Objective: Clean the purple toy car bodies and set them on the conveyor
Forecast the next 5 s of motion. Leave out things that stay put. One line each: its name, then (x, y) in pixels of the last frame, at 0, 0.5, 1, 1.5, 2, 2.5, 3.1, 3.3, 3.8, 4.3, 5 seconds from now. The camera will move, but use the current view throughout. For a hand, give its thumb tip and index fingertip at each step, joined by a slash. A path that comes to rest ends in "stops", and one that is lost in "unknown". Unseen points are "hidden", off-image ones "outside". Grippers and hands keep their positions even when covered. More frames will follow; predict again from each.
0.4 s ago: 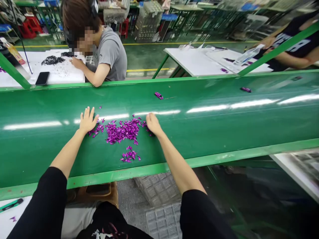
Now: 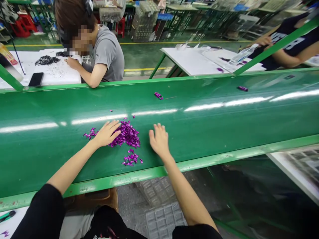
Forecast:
pile of small purple parts: (125, 135) (136, 134) (123, 127) (126, 126) (131, 127) (128, 121) (127, 126) (108, 137) (43, 179) outside outside
left hand: (120, 134)/(118, 125) (126, 130)/(121, 120) (124, 112)/(121, 108) (121, 123)/(116, 115) (130, 118)/(131, 117) (125, 119)/(122, 114) (125, 119)/(129, 117) unknown
right hand: (148, 131)/(150, 124) (121, 149)/(137, 130) (117, 121)/(125, 110) (120, 114)/(121, 109) (125, 151)/(140, 133) (120, 127)/(127, 114) (124, 118)/(123, 117) unknown

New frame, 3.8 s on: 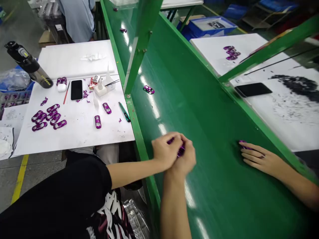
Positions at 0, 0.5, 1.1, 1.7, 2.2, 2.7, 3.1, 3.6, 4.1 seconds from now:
pile of small purple parts: (178, 147) (120, 118) (118, 123) (116, 114) (120, 116) stops
small bunch of purple parts: hidden hidden hidden outside outside outside outside outside (197, 203)
left hand: (177, 137)/(186, 139) (116, 111)/(119, 110) (119, 109)/(123, 107) (124, 129)/(127, 117) (140, 154)/(156, 148) (172, 220)/(191, 232) (171, 214)/(193, 226) (183, 220)/(187, 224) (238, 230)/outside
right hand: (186, 141)/(177, 136) (122, 111)/(118, 111) (124, 106)/(121, 106) (150, 147)/(146, 144) (178, 202)/(180, 200) outside outside outside (222, 208)/(210, 212)

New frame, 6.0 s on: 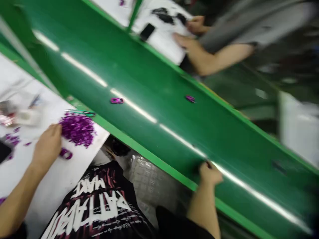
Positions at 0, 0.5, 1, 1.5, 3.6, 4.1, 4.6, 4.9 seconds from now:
white squeeze bottle with long nozzle: hidden hidden hidden (43, 137) hidden hidden (54, 127) (58, 131)
left hand: (60, 136)/(65, 122) (60, 132)/(64, 119) (55, 136)/(55, 125) (35, 168)/(36, 163) (30, 167)/(34, 153) (28, 167)/(34, 152) (26, 167)/(32, 155) (28, 169)/(37, 158)

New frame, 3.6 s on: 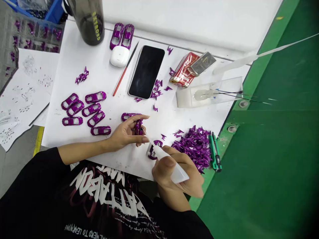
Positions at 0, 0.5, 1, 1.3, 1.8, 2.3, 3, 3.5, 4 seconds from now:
purple toy car body: (139, 128) (139, 128) (139, 130) (138, 137) (138, 139) (138, 141) (120, 164) (109, 178) (116, 169)
white squeeze bottle with long nozzle: hidden hidden (202, 134) (178, 126) stops
tiny purple plastic part: hidden hidden hidden hidden (151, 137) (144, 136) hidden hidden hidden
left hand: (151, 140)/(149, 118) (151, 139)/(149, 118) (149, 136)/(149, 120) (149, 142)/(146, 126) (143, 132)/(147, 127) (144, 134)/(147, 130) (105, 172)/(117, 156) (112, 192)/(108, 188) (121, 182)/(116, 175)

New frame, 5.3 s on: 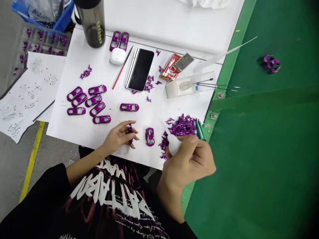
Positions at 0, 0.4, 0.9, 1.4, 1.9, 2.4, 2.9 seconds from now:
purple toy car body: (130, 134) (132, 132) (131, 133) (129, 133) (117, 136) (114, 135) (121, 137)
white squeeze bottle with long nozzle: (174, 143) (161, 157) (161, 155) (179, 118) (167, 105) stops
tiny purple plastic part: hidden hidden hidden hidden hidden (98, 72) (133, 136)
left hand: (136, 135)/(135, 122) (141, 139)/(137, 124) (141, 137)/(137, 124) (135, 137)/(136, 124) (123, 140)/(123, 131) (121, 139)/(121, 129) (125, 139)/(127, 129)
right hand: (188, 135)/(175, 139) (157, 145)/(157, 159) (157, 144)/(154, 157) (175, 115)/(178, 109) (103, 89)/(100, 87) (98, 76)/(96, 77) (133, 138)/(132, 134)

